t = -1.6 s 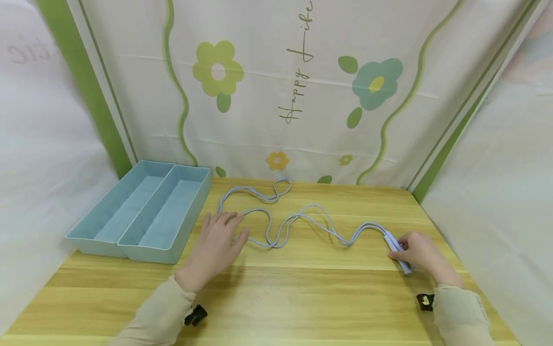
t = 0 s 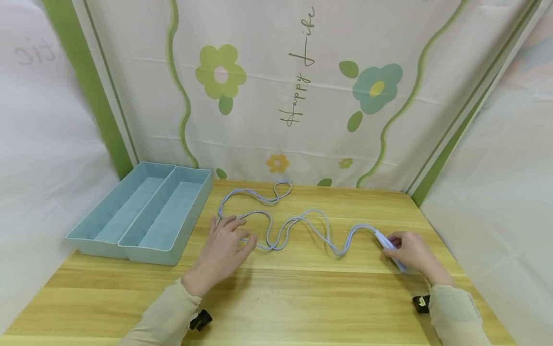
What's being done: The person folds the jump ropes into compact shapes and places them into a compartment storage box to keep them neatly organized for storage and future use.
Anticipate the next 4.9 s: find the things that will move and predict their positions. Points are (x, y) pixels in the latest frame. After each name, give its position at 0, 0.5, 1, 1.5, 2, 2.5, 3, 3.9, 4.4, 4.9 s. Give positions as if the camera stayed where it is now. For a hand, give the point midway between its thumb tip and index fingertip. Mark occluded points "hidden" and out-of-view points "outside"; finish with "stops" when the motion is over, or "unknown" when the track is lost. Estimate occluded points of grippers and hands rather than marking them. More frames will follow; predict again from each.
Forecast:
light blue jump rope: (299, 218) (299, 218) (300, 218) (300, 218) (300, 218) (313, 207) (310, 209) (313, 199) (319, 194) (309, 197)
right hand: (387, 249) (386, 244) (387, 239) (386, 228) (369, 223) (349, 223) (342, 224) (357, 206) (367, 197) (338, 207)

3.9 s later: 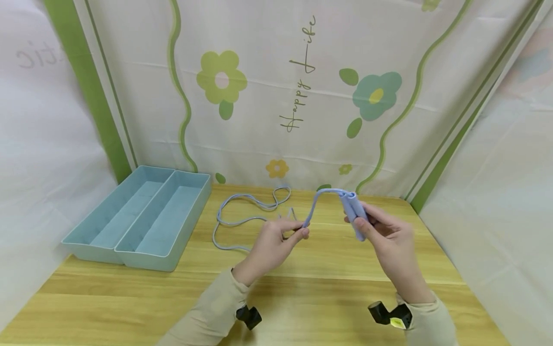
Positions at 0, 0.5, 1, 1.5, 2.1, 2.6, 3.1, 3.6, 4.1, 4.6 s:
light blue jump rope: (313, 207) (318, 201) (309, 204) (321, 216) (321, 216) (325, 220) (334, 219) (344, 218) (343, 219) (338, 220)
left hand: (311, 234) (309, 233) (310, 227) (314, 229) (314, 231) (316, 235) (318, 242) (312, 246) (301, 243) (299, 246)
right hand: (357, 214) (367, 205) (337, 215) (325, 219) (315, 223) (313, 224) (321, 225) (335, 222) (336, 228) (330, 231)

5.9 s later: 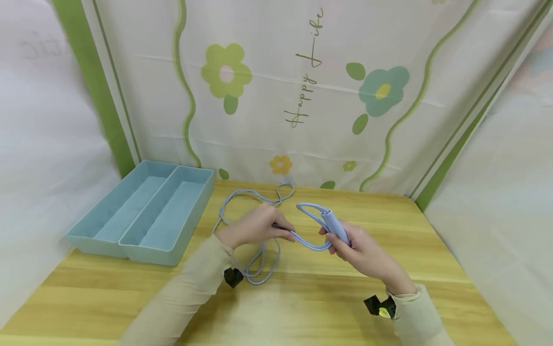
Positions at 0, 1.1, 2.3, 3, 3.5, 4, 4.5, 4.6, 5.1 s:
light blue jump rope: (331, 225) (327, 227) (336, 236) (336, 217) (335, 218) (336, 219) (333, 220) (336, 220) (344, 217)
left hand: (295, 240) (299, 230) (330, 232) (337, 230) (327, 228) (326, 232) (326, 238) (328, 238) (324, 241)
right hand: (324, 239) (329, 236) (331, 240) (333, 227) (330, 227) (330, 227) (328, 232) (331, 233) (339, 228)

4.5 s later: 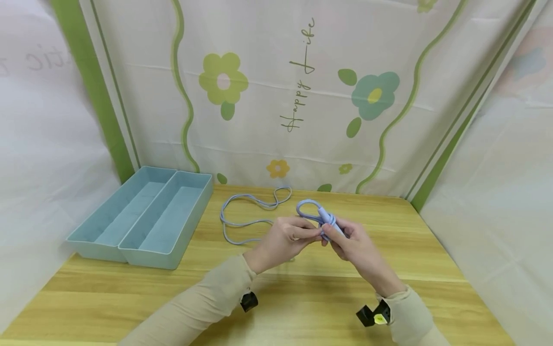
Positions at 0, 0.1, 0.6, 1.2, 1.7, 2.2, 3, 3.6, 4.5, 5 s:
light blue jump rope: (327, 220) (330, 220) (338, 217) (333, 221) (329, 228) (324, 235) (319, 249) (334, 223) stops
left hand: (322, 237) (323, 237) (320, 241) (310, 240) (305, 240) (306, 236) (319, 243) (331, 230) (325, 237) (325, 240)
right hand: (323, 231) (326, 233) (334, 228) (328, 229) (332, 246) (329, 255) (322, 263) (328, 228) stops

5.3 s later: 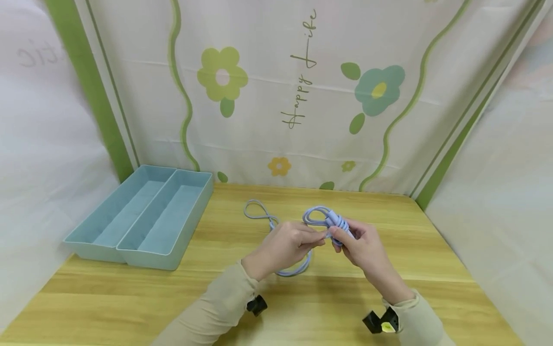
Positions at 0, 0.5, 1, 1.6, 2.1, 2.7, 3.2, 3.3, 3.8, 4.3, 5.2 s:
light blue jump rope: (335, 222) (343, 218) (346, 216) (337, 231) (322, 252) (315, 256) (324, 240) (325, 238) (330, 227) (332, 222) (334, 226)
left hand: (326, 242) (323, 241) (320, 239) (312, 248) (304, 248) (311, 247) (320, 238) (320, 235) (325, 226) (325, 229) (330, 243)
right hand: (331, 233) (338, 223) (345, 220) (333, 236) (316, 258) (308, 259) (314, 241) (316, 238) (323, 227) (326, 230) (327, 229)

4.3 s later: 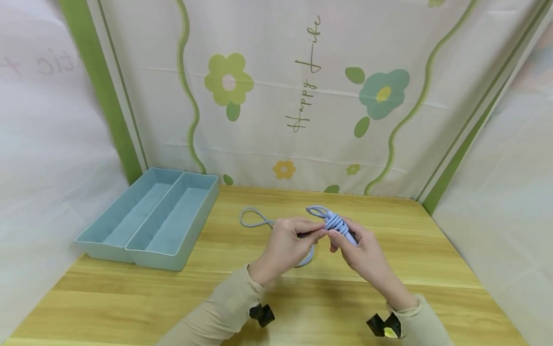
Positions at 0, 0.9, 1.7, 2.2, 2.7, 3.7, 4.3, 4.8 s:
light blue jump rope: (335, 225) (338, 230) (342, 224) (341, 230) (339, 232) (332, 246) (320, 257) (323, 244)
left hand: (328, 232) (334, 246) (330, 242) (326, 250) (320, 247) (309, 243) (312, 250) (320, 237)
right hand: (330, 233) (331, 232) (340, 230) (340, 235) (340, 240) (334, 257) (313, 267) (317, 243)

